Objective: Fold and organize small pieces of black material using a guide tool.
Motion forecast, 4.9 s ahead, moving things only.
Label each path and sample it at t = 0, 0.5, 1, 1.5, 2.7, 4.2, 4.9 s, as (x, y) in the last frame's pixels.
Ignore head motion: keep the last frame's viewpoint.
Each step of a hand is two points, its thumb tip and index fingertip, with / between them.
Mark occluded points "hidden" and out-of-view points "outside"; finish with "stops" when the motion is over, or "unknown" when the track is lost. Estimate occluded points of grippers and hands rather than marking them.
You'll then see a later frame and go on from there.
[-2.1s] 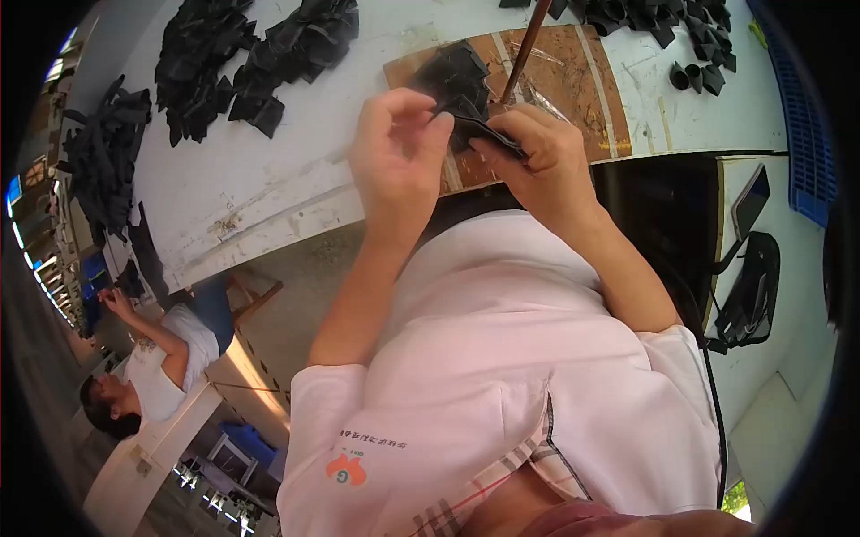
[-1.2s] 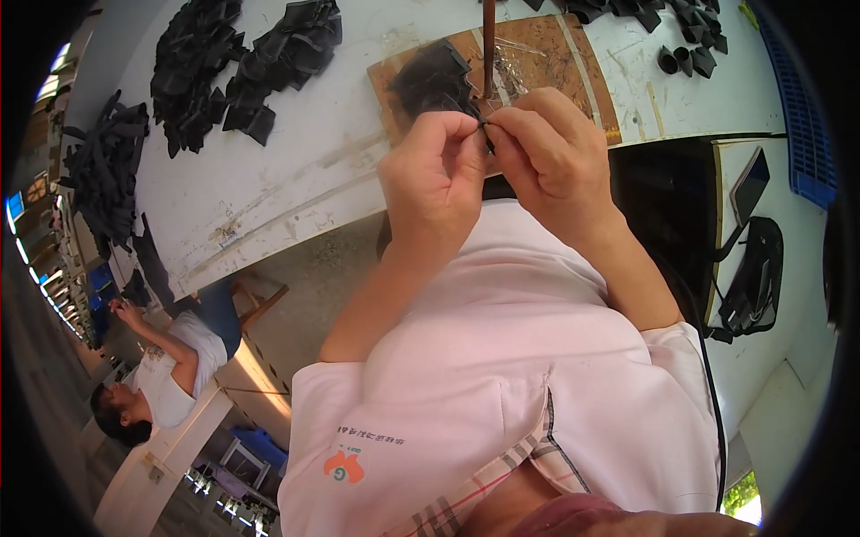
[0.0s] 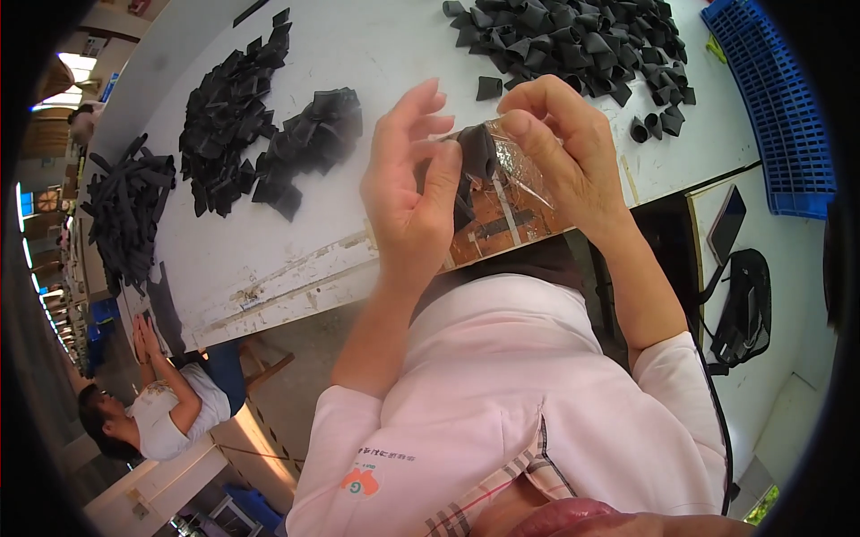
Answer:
small black fabric piece: (477, 150) (460, 142) (460, 139) (454, 136) hidden hidden hidden
small black fabric piece: hidden hidden hidden hidden (489, 217) (477, 208) (480, 152)
left hand: (447, 135)/(428, 95) (418, 152)/(425, 128) (426, 143)/(432, 122) (429, 134)/(427, 124) (460, 213)/(467, 210) (469, 218)/(468, 199) (455, 146)/(450, 120)
right hand: (504, 114)/(512, 120) (491, 151)/(497, 135) (482, 151)/(493, 142) (482, 143)/(497, 145) (492, 198)/(477, 204) (485, 194)/(488, 195) (485, 124)/(496, 151)

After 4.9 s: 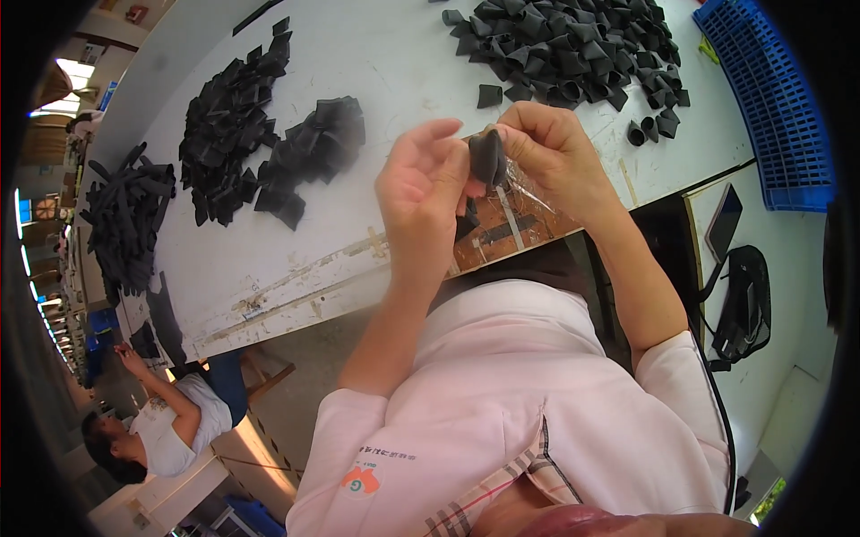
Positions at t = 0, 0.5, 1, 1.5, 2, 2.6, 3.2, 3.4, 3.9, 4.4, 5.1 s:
small black fabric piece: (486, 157) (463, 145) (488, 150) (472, 148) (554, 51) hidden hidden hidden hidden hidden hidden
small black fabric piece: hidden hidden hidden hidden hidden (447, 160) (457, 188) (493, 208) (508, 229) (508, 228) (497, 205)
left hand: (463, 151)/(457, 126) (425, 144)/(430, 126) (466, 155)/(463, 133) (449, 152)/(447, 148) (426, 128)/(423, 115) (450, 149)/(444, 145) (428, 172)/(419, 163) (457, 199)/(461, 181) (491, 221)/(494, 221) (477, 215)/(486, 208) (485, 210)/(486, 206)
right hand: (492, 130)/(501, 156) (477, 175)/(493, 142) (503, 167)/(499, 147) (495, 160)/(501, 151) (560, 68)/(538, 81) (497, 209)/(496, 216) (479, 215)/(485, 201) (509, 193)/(499, 197) (505, 214)/(507, 218) (511, 202)/(507, 202) (509, 188)/(522, 172)

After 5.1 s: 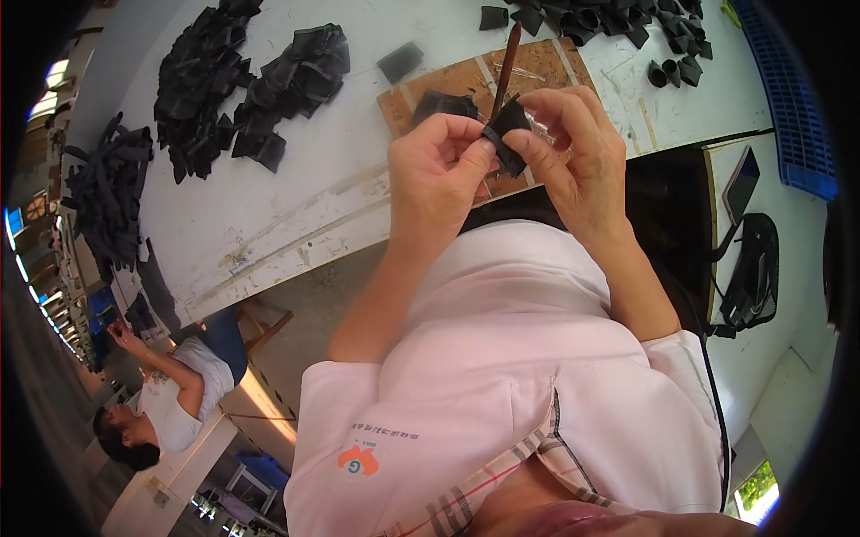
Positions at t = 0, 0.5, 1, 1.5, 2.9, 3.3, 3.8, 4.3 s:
small black fabric piece: (507, 137) (499, 125) (497, 77) (501, 91) (463, 64) (469, 77) hidden hidden
small black fabric piece: (399, 62) (399, 62) (399, 62) (399, 62) (399, 62) (399, 62) (402, 63) (485, 147)
left hand: (492, 143)/(493, 138) (482, 125)/(476, 102) (436, 83)/(447, 44) (468, 85)/(479, 47) (399, 61)/(419, 47) (410, 83)/(429, 68) (397, 64)/(390, 60) (499, 160)/(499, 152)
right hand: (522, 118)/(538, 101) (515, 121)/(518, 117) (519, 28)/(530, 77) (513, 32)/(523, 87) (498, 77)/(515, 69) (495, 86)/(513, 76) (547, 87)/(530, 97) (496, 116)/(467, 141)

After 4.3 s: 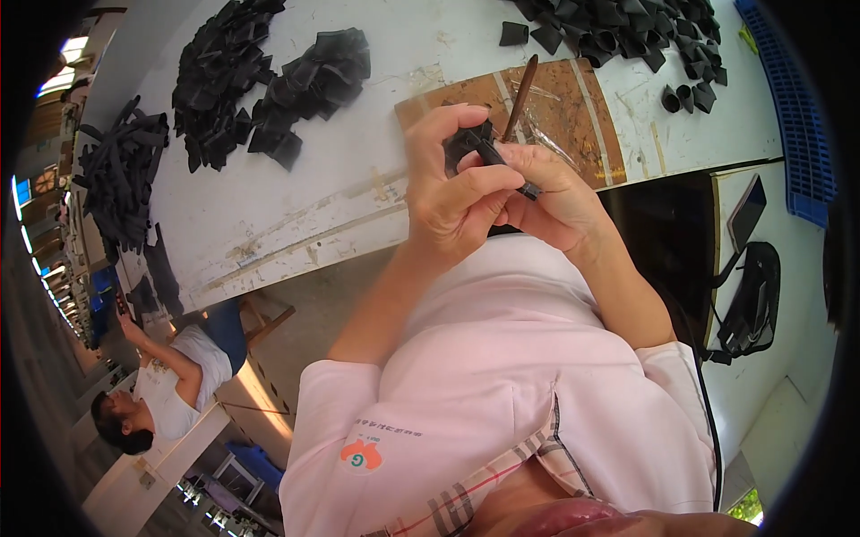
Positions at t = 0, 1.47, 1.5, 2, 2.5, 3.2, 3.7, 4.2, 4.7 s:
small black fabric piece: (500, 164) (526, 147) (525, 147) (515, 134) (525, 142) (520, 109) (534, 98) (497, 103) (549, 13)
left hand: (512, 176)/(513, 170) (512, 147)/(506, 140) (520, 153)/(513, 147) (498, 138)/(495, 137) (498, 129)/(495, 114) (482, 101)/(488, 85) (525, 94)/(526, 67) (459, 104)/(466, 85) (430, 94)/(419, 75)
right hand: (512, 134)/(483, 156) (530, 149)/(533, 144) (530, 147)/(534, 143) (530, 148)/(530, 137) (549, 113)/(545, 146) (535, 64)/(539, 113) (516, 135)/(541, 80) (522, 117)/(535, 103) (579, 29)/(551, 50)

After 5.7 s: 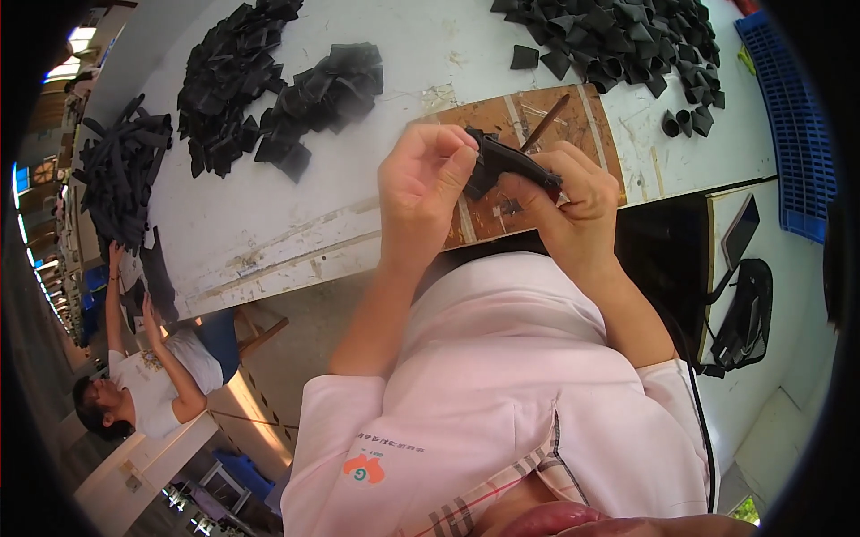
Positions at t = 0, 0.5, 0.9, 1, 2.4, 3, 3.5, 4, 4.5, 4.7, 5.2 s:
small black fabric piece: (515, 164) (516, 180) (520, 175) (510, 171) (525, 120) (536, 125) (548, 118) (515, 102) (527, 110) (554, 108) (535, 113)
left hand: (477, 155)/(471, 154) (490, 170)/(491, 173) (523, 193)/(517, 187) (514, 184)/(510, 183) (485, 109)/(499, 83) (508, 106)/(506, 74) (472, 87)/(486, 71) (445, 98)/(461, 83) (507, 101)/(507, 81) (548, 106)/(543, 92) (524, 111)/(524, 102)
right hand: (506, 196)/(512, 172) (531, 193)/(529, 169) (522, 197)/(533, 173) (521, 181)/(528, 172) (546, 76)/(544, 122) (541, 88)/(545, 112) (534, 142)/(553, 102) (542, 137)/(561, 119) (552, 137)/(570, 126) (553, 132)/(563, 112) (539, 129)/(565, 135)

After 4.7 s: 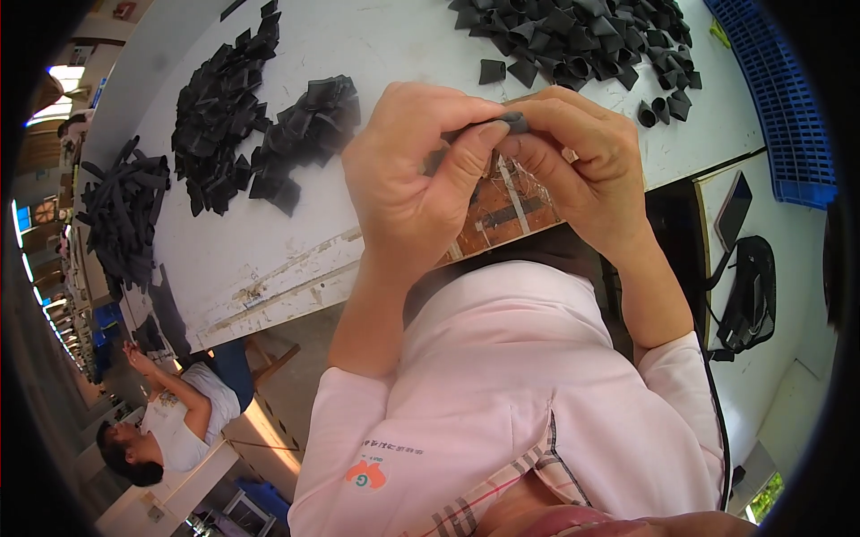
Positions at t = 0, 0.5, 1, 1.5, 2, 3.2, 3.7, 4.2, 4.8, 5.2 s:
small black fabric piece: hidden hidden (449, 168) (498, 194) (520, 216) (482, 184) (491, 180) (475, 141) (500, 147) (459, 136)
left hand: (490, 125)/(485, 112) (471, 134)/(472, 124) (450, 179)/(440, 165) (470, 211)/(469, 201) (480, 200)/(493, 197) (468, 182)/(462, 174) (470, 175)/(472, 161) (436, 125)/(451, 106) (493, 145)/(491, 123) (416, 144)/(424, 125)
right hand: (504, 147)/(512, 126) (493, 146)/(517, 148) (523, 137)/(514, 136) (502, 188)/(495, 180) (522, 196)/(504, 167) (492, 186)/(499, 178) (512, 155)/(513, 186) (492, 105)/(504, 151) (499, 181)/(511, 129) (492, 148)/(495, 118)

